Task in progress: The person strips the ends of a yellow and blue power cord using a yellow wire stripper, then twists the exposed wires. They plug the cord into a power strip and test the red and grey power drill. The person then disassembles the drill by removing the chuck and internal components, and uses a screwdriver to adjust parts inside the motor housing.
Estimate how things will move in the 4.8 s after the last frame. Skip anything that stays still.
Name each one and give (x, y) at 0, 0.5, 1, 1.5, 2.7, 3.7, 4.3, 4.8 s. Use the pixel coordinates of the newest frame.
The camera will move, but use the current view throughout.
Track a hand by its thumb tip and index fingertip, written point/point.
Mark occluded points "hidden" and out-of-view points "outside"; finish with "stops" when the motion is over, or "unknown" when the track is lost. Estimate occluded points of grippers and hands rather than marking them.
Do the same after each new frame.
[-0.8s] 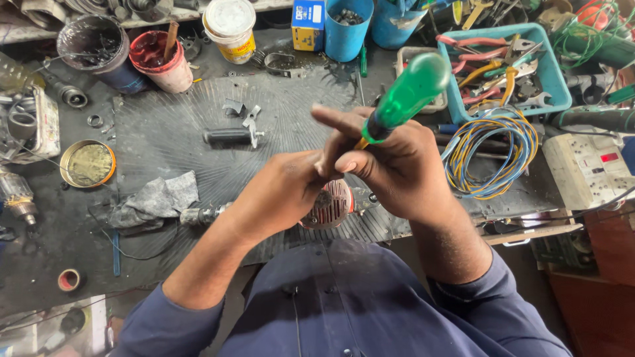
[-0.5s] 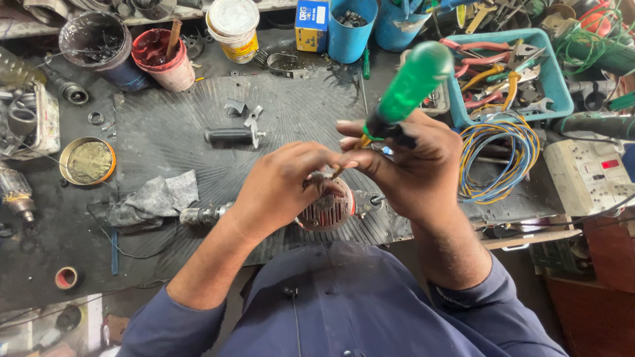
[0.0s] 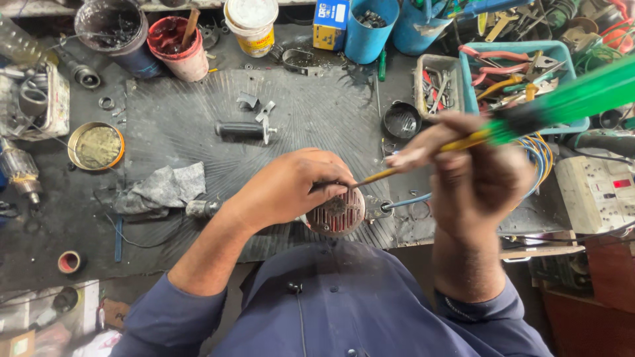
green-handled screwdriver with yellow shaft: (491, 133) (515, 117) (495, 127) (417, 156) (296, 169) stops
coiled yellow and blue power cord: (531, 164) (531, 164) (531, 164) (531, 164) (514, 156) (513, 156) (500, 151) (467, 155)
left hand: (344, 194)/(350, 183) (357, 178)/(341, 180) (282, 118)/(281, 123) (327, 157)/(315, 151) (271, 176)/(264, 190) (308, 246)/(318, 191) (314, 235)/(315, 189) (315, 238)/(307, 176)
right hand: (446, 160)/(445, 126) (496, 142)/(485, 108) (477, 150)/(501, 105) (385, 184)/(401, 128) (477, 175)/(479, 170) (441, 159)/(432, 149) (436, 137)/(439, 122) unknown

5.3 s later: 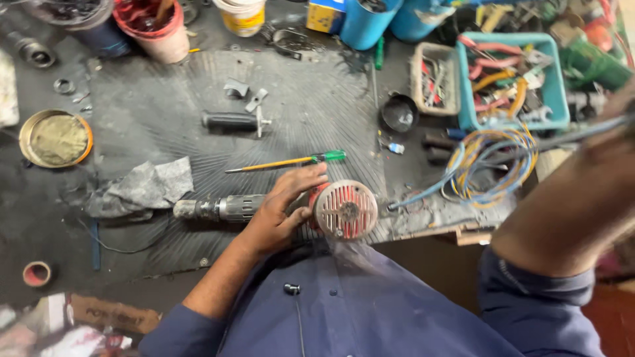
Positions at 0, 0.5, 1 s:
black and red electric screwdriver: hidden (555, 258) (497, 346)
left hand: (315, 210)/(324, 176) (348, 239)/(367, 235) (348, 242)/(367, 241)
right hand: (632, 66)/outside (488, 246)/(613, 215) (432, 315)/(546, 279)

